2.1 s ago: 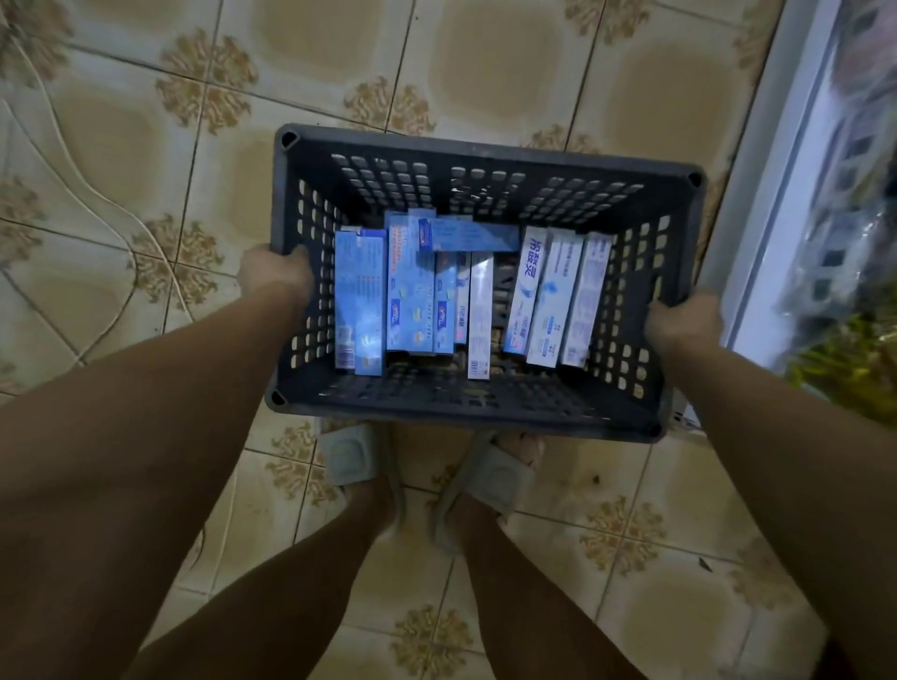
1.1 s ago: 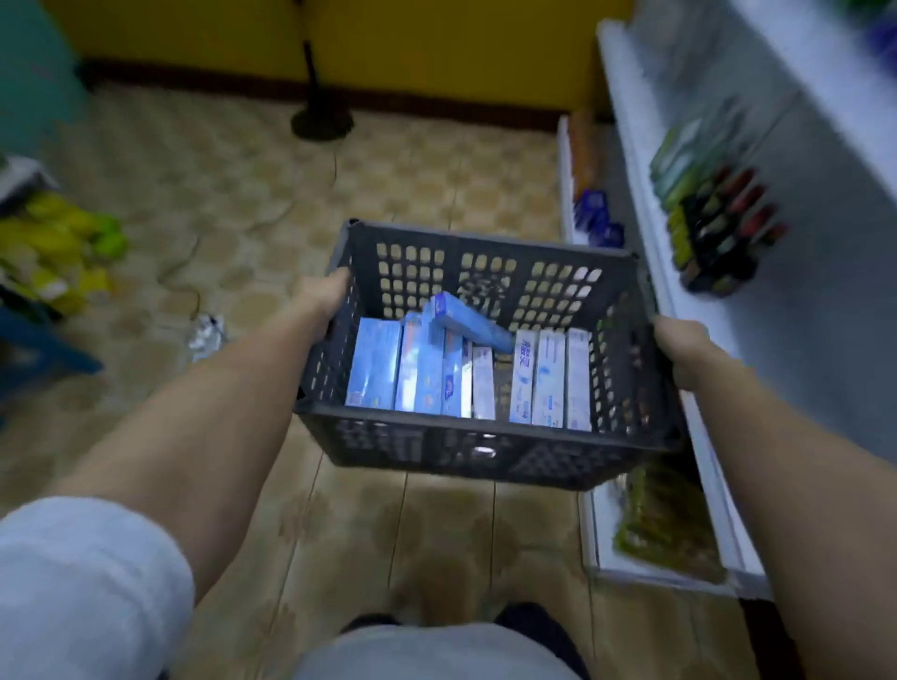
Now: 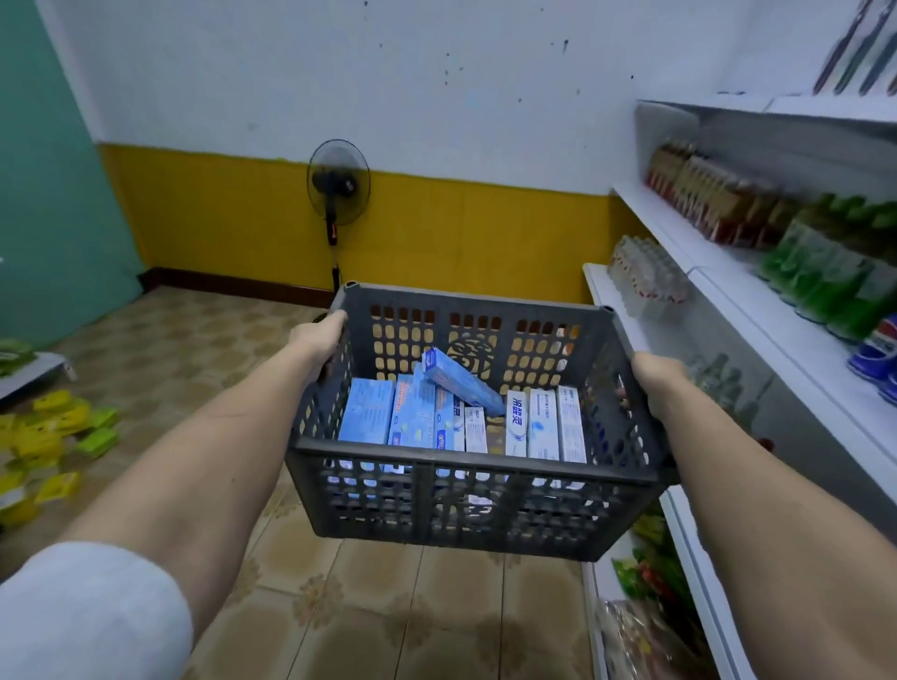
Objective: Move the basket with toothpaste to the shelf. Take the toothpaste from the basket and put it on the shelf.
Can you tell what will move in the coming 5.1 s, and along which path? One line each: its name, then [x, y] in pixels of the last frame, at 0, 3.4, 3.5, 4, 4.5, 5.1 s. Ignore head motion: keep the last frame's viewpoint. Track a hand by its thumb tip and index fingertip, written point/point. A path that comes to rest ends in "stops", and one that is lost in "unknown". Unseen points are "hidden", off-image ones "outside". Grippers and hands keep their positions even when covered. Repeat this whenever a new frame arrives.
dark plastic basket: [474, 428] [539, 400] [537, 405] [537, 396] stops
blue Crest toothpaste box: [462, 381] [462, 381] [462, 381] [462, 381] [552, 387] [540, 379]
right hand: [637, 366]/[628, 380] [548, 398]/[546, 406] [548, 400]/[545, 410] [556, 390]/[560, 393] [554, 388]/[547, 390] [539, 380]/[536, 383]

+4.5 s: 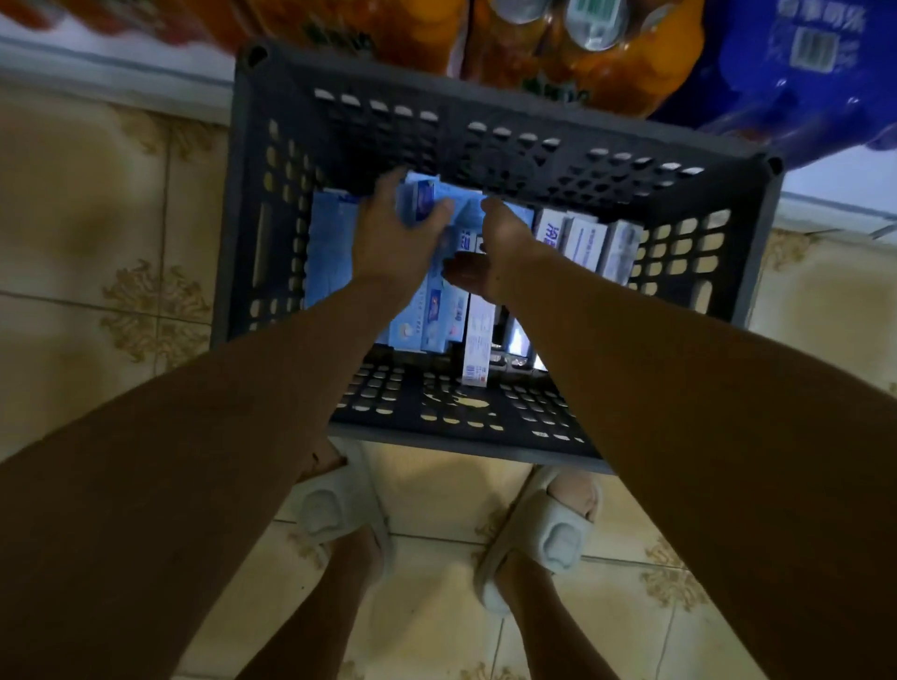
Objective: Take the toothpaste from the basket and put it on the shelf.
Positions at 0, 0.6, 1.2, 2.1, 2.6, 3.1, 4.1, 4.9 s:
blue Crest toothpaste box: [469, 209] [517, 293] [502, 348] [539, 335] [655, 322] hidden hidden hidden
blue Crest toothpaste box: [412, 308] [412, 308] [412, 308] [427, 259] hidden hidden hidden hidden
left hand: [447, 202]/[411, 177] [497, 357]/[503, 323] [485, 276]/[471, 276] [427, 288]/[408, 262] [399, 28]/[471, 185] unknown
right hand: [475, 201]/[463, 233] [490, 288]/[479, 299] [473, 347]/[492, 330] [534, 301]/[536, 308] [765, 137]/[667, 189] unknown

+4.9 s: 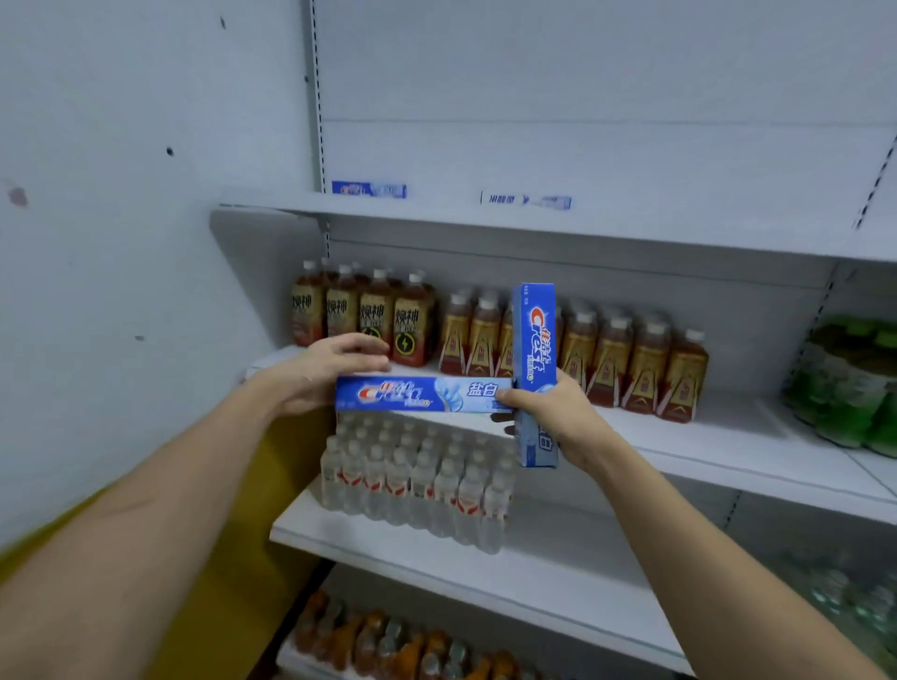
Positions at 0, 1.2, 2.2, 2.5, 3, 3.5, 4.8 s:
blue Crest toothpaste box: [537, 374] [480, 155] [441, 195] [440, 195] [440, 195] [440, 195] hidden
blue Crest toothpaste box: [425, 394] [338, 151] [354, 189] [352, 188] [352, 188] [352, 188] hidden
left hand: [389, 365]/[387, 356] [343, 156]/[337, 156] [351, 196]/[357, 187] [360, 181]/[362, 172] [370, 152]/[363, 154] [346, 161]/[374, 174] [477, 567]/[487, 570]
right hand: [496, 395]/[519, 384] [461, 149]/[481, 157] [436, 199]/[447, 192] [432, 179]/[446, 176] [422, 164]/[436, 162] [430, 160]/[422, 170] [545, 594]/[531, 591]

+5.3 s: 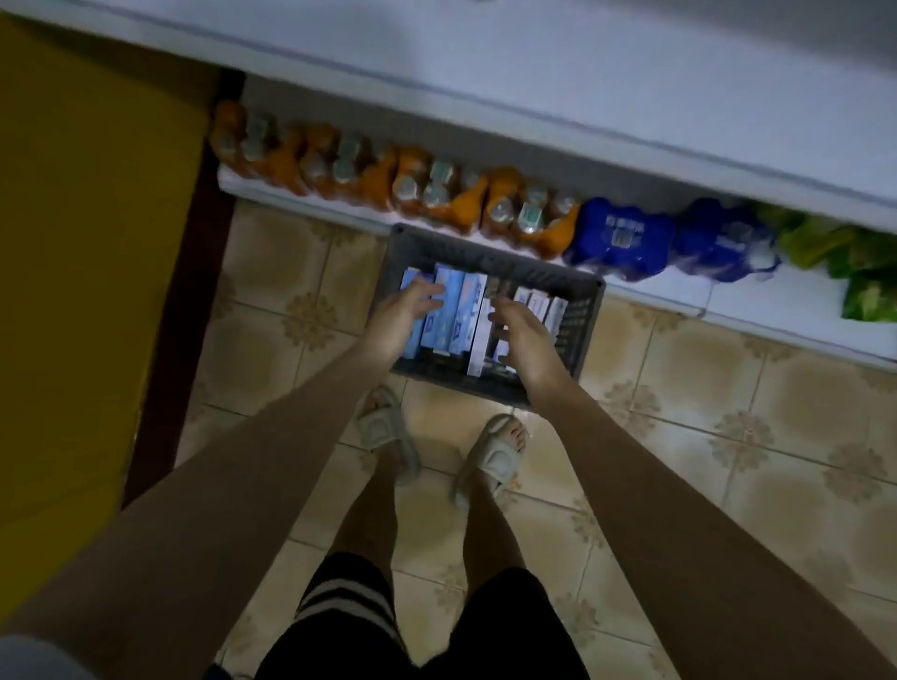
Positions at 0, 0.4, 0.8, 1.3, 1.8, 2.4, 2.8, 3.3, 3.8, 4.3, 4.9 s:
blue Crest toothpaste box: [464, 311] [464, 311] [470, 308] [497, 327] [496, 332] [498, 327] [520, 310] hidden hidden hidden hidden
blue Crest toothpaste box: [448, 308] [448, 308] [451, 302] [458, 302] [456, 310] [447, 307] [434, 278] outside hidden hidden hidden
left hand: [424, 278]/[446, 290] [446, 316]/[447, 319] [456, 310]/[449, 302] [459, 315]/[442, 298] [453, 310]/[459, 308] [453, 282]/[464, 299] [414, 250]/[433, 264] unknown
right hand: [500, 302]/[492, 303] [467, 327]/[474, 332] [461, 319]/[472, 320] [501, 331]/[496, 333] [501, 331]/[492, 339] [505, 319]/[501, 331] [481, 312]/[503, 308] outside unknown

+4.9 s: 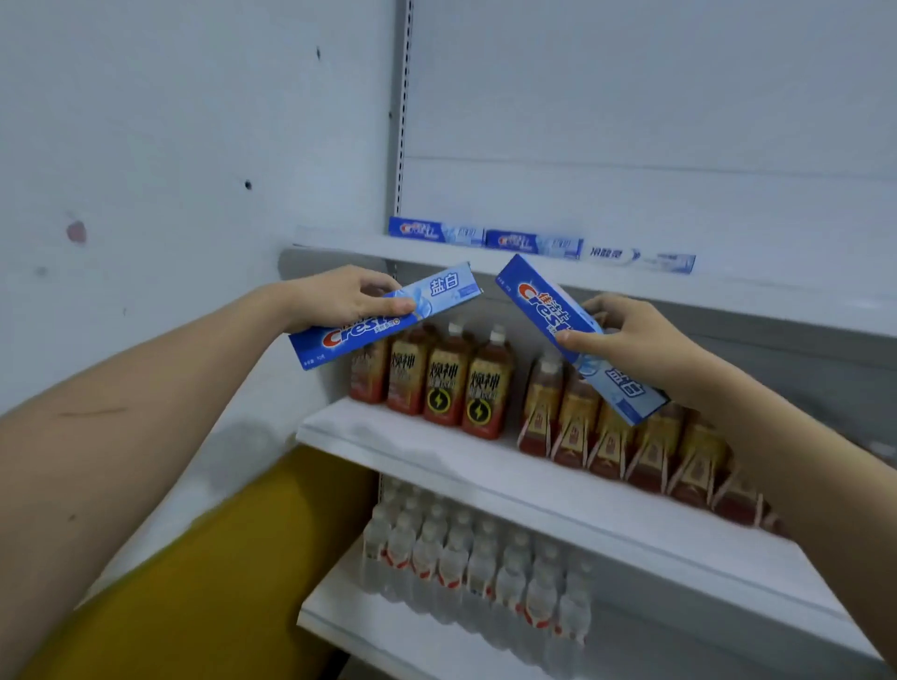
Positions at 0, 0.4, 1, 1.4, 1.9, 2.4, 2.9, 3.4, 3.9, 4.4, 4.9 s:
blue Crest toothpaste box: [580, 339] [597, 239] [545, 234] [538, 243] [534, 242] [534, 242] [534, 242] [534, 242] hidden hidden hidden
blue Crest toothpaste box: [385, 315] [401, 205] [421, 211] [423, 230] [425, 230] [425, 230] [425, 230] [425, 230] hidden hidden hidden
left hand: [414, 307]/[409, 314] [426, 204]/[423, 198] [436, 213]/[438, 206] [436, 233]/[442, 226] [449, 226]/[453, 216] [487, 160]/[484, 189] [485, 182]/[504, 212] [470, 384]/[498, 388] [550, 610]/[562, 615] outside outside
right hand: [555, 338]/[567, 327] [571, 236]/[583, 224] [526, 236]/[540, 224] [528, 249]/[531, 236] [530, 240]/[535, 224] [561, 174]/[563, 192] [637, 195]/[615, 209] [633, 424]/[599, 421] outside/[630, 676] outside outside

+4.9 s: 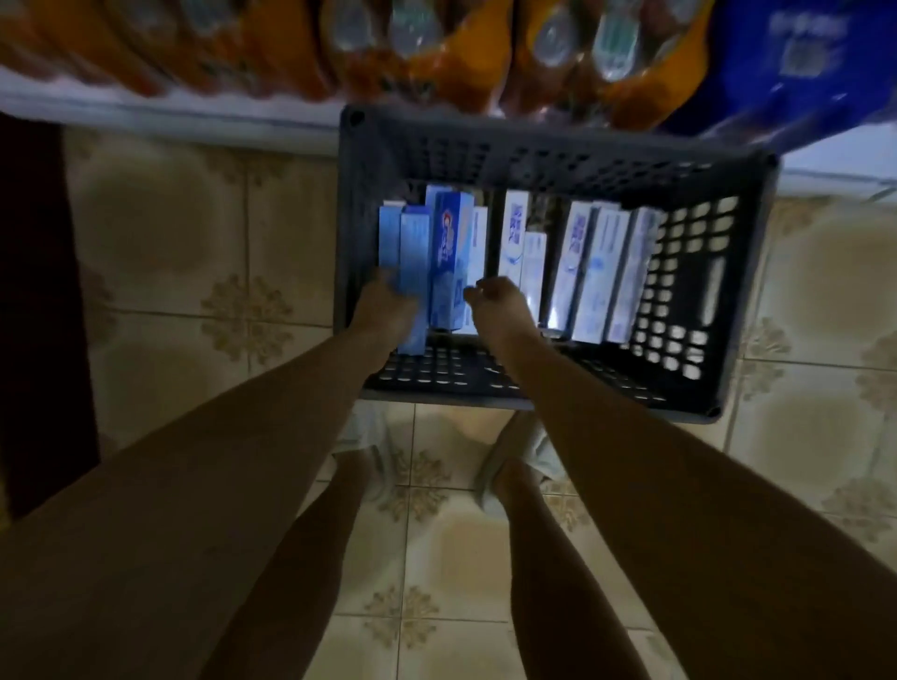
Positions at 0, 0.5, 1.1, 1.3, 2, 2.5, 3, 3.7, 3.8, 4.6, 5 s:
blue Crest toothpaste box: [450, 259] [452, 256] [516, 292] [509, 291] [679, 290] hidden hidden hidden hidden hidden hidden
blue Crest toothpaste box: [413, 278] [416, 261] [429, 279] [443, 277] [379, 239] hidden hidden hidden hidden hidden hidden
left hand: [412, 299]/[405, 277] [443, 296]/[396, 268] [427, 278]/[430, 278] [422, 254]/[455, 279] [423, 195]/[424, 226] unknown
right hand: [466, 287]/[474, 286] [443, 276]/[458, 274] [514, 299]/[513, 299] [513, 293]/[509, 307] [572, 339]/[590, 322] unknown

